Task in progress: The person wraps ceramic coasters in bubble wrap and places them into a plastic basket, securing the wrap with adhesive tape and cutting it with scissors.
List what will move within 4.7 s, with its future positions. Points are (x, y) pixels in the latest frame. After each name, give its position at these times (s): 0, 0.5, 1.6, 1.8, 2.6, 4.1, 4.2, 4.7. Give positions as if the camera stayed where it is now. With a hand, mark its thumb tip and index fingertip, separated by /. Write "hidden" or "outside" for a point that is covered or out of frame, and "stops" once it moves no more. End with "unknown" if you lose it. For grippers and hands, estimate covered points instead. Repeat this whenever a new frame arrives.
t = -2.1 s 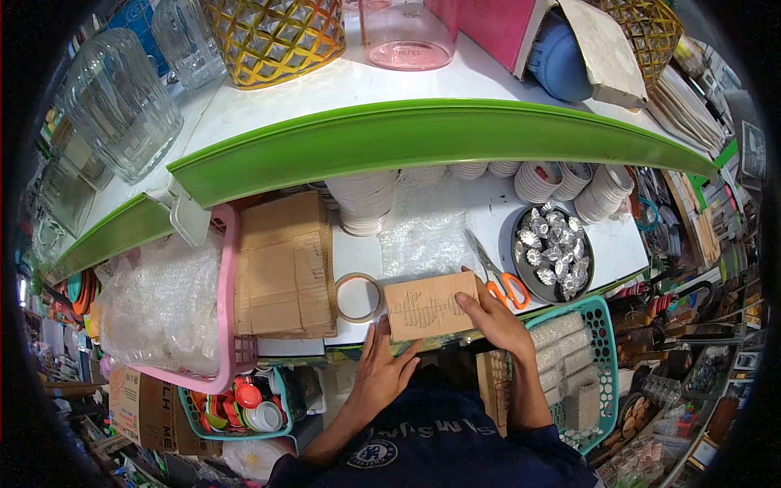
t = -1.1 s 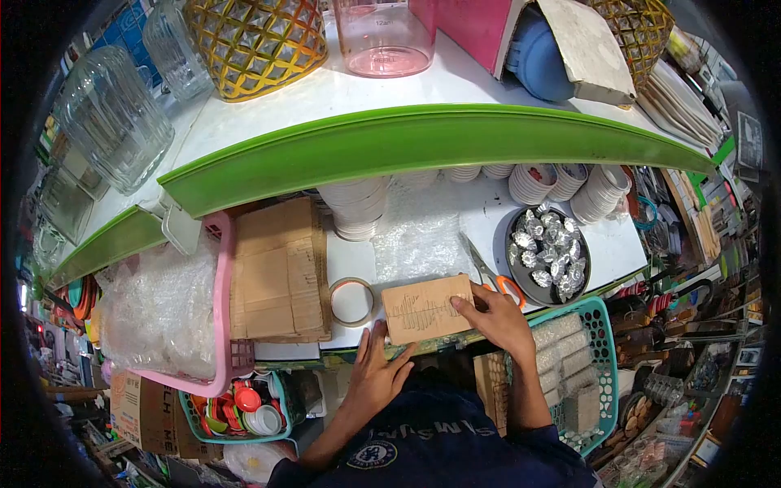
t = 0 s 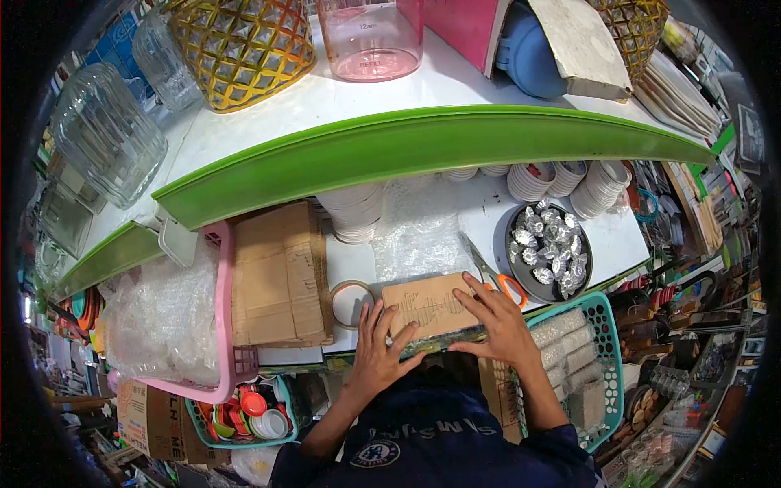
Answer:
left hand: (423, 352)/(416, 322) (415, 344)/(409, 325) (415, 343)/(401, 298) (414, 344)/(402, 300) (392, 303)/(405, 256) (416, 348)/(403, 301) (416, 347)/(403, 301) (416, 359)/(402, 311)
right hand: (452, 345)/(457, 291) (460, 337)/(458, 291) (463, 330)/(456, 290) (465, 332)/(456, 294) (463, 341)/(454, 305) (463, 346)/(456, 299) (463, 344)/(456, 299) (467, 351)/(456, 306)

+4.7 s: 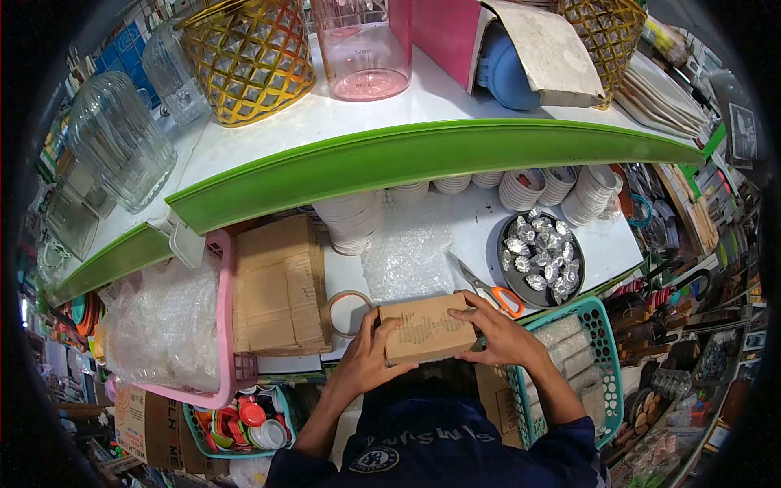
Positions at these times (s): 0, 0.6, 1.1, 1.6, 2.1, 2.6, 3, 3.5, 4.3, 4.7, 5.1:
small cardboard box: (426, 327) (425, 327) (425, 327) (426, 327) (425, 326) (429, 319) (430, 315) (431, 316) (431, 313) (437, 306) (434, 304)
orange-handled scissors: (482, 287) (474, 280) (482, 286) (481, 270) stops
left hand: (412, 365)/(397, 318) (413, 365)/(396, 316) (413, 369)/(393, 315) (412, 368)/(394, 316) (412, 366)/(393, 313) (416, 353)/(388, 293) (416, 340)/(387, 286) (411, 334)/(396, 289) (396, 310)/(395, 281) (425, 330)/(422, 296) (427, 334)/(442, 292)
right hand: (462, 357)/(450, 312) (478, 308)/(475, 287) (483, 318)/(481, 294) (481, 299)/(479, 276) (451, 369)/(445, 304) (456, 350)/(455, 289) (458, 338)/(458, 279) (456, 334)/(453, 280) (450, 304)/(455, 273) (446, 285)/(455, 274) (448, 278)/(464, 283)

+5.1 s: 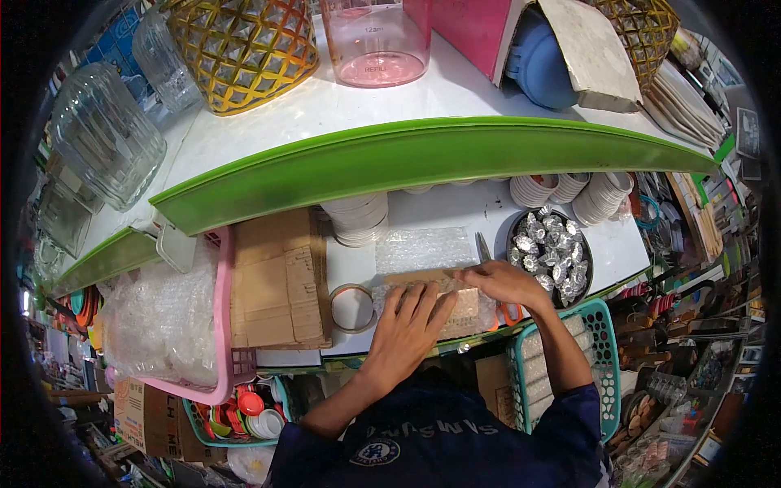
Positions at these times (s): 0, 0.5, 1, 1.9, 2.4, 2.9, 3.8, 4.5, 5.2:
small cardboard box: (439, 303) (441, 296) (438, 313) (442, 311) (445, 311) (442, 312) (413, 307) (430, 354) (522, 420)
bubble wrap sheet: (425, 268) (436, 281) (436, 297) (442, 300) (448, 309) (442, 312) (418, 313) (429, 362) (519, 424)
left hand: (431, 333)/(449, 292) (433, 317)/(437, 267) (436, 344)/(437, 288) (435, 343)/(437, 289) (433, 344)/(438, 288) (434, 341)/(437, 290) (411, 346)/(368, 312) (418, 393)/(390, 329) (505, 446)/(502, 390)
right hand: (455, 277)/(470, 281) (450, 315)/(437, 250) (459, 321)/(441, 276) (436, 273)/(433, 264) (444, 280)/(435, 277) (458, 326)/(443, 285) (440, 308)/(457, 305) (451, 378)/(447, 367) (516, 452)/(529, 430)

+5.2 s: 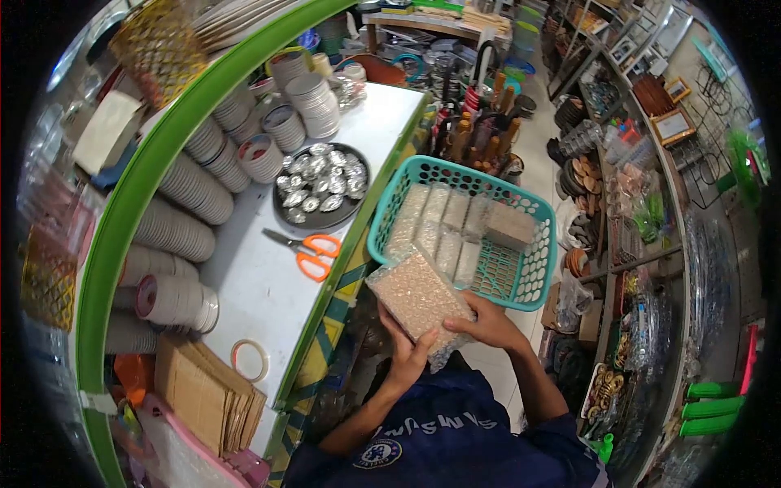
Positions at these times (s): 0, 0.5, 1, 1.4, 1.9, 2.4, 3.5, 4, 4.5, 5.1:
small cardboard box: (420, 300) (508, 253) (505, 249) (504, 251) (500, 250) (499, 251) (502, 248) stops
bubble wrap sheet: (422, 305) (508, 253) (505, 249) (504, 251) (500, 250) (499, 251) (502, 248) stops
left hand: (432, 330)/(382, 299) (495, 255)/(499, 259) (504, 251)/(506, 262) (508, 259)/(510, 263) (506, 261)/(503, 261) (506, 264)/(505, 263) (502, 264)/(503, 263) (502, 267)/(503, 266) (495, 253)/(501, 250) (327, 316)/(335, 306)
right hand: (444, 325)/(442, 299) (523, 270)/(525, 237) (521, 269)/(518, 232) (522, 272)/(519, 233) (518, 271)/(517, 236) (517, 268)/(519, 236) (516, 265)/(519, 239) (517, 270)/(523, 254) (501, 251)/(505, 249) (394, 252)/(385, 264)

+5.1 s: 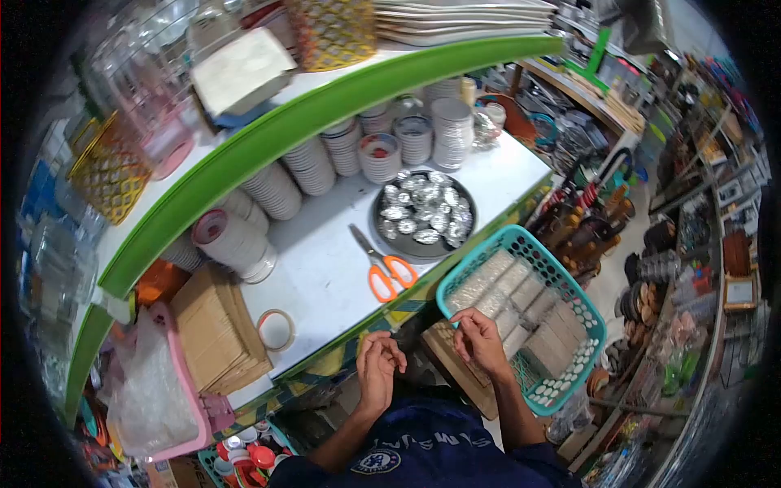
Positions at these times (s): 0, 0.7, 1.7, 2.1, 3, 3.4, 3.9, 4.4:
folding cardboard box: (214, 329) (214, 329) (210, 334) (229, 345) (326, 294) (325, 286) stops
left hand: (375, 340)/(387, 334) (260, 368)/(255, 353) (258, 369)/(259, 353) (261, 378)/(270, 364) (287, 332)/(288, 327) (313, 332)/(291, 316) (314, 333)/(293, 325) (316, 325)/(288, 310)
right hand: (463, 316)/(450, 321) (265, 340)/(264, 336) (242, 339)/(260, 342) (266, 345)/(273, 349) (368, 282)/(368, 267) (358, 274)/(351, 261) (354, 261)/(344, 253) (363, 271)/(343, 260)

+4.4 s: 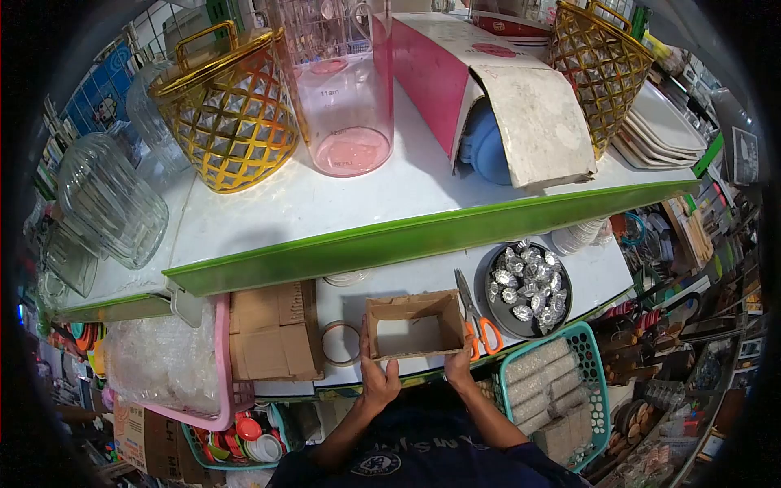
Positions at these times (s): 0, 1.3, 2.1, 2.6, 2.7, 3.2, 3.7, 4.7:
roll of clear tape: (340, 343) (340, 343) (340, 343) (340, 343) (340, 343) (340, 343) (340, 343) (364, 367)
left hand: (389, 357)/(367, 332) (390, 357)/(368, 337) (380, 345)/(369, 338) (386, 340)/(368, 309) (386, 338)/(368, 307) (396, 338)/(379, 315) (371, 355)/(361, 328) (373, 394)/(347, 372)
right hand: (469, 332)/(447, 309) (453, 349)/(449, 317) (450, 334)/(452, 319) (450, 329)/(468, 292) (446, 332)/(456, 296) (443, 334)/(453, 301) (442, 326)/(457, 298) (382, 400)/(375, 370)

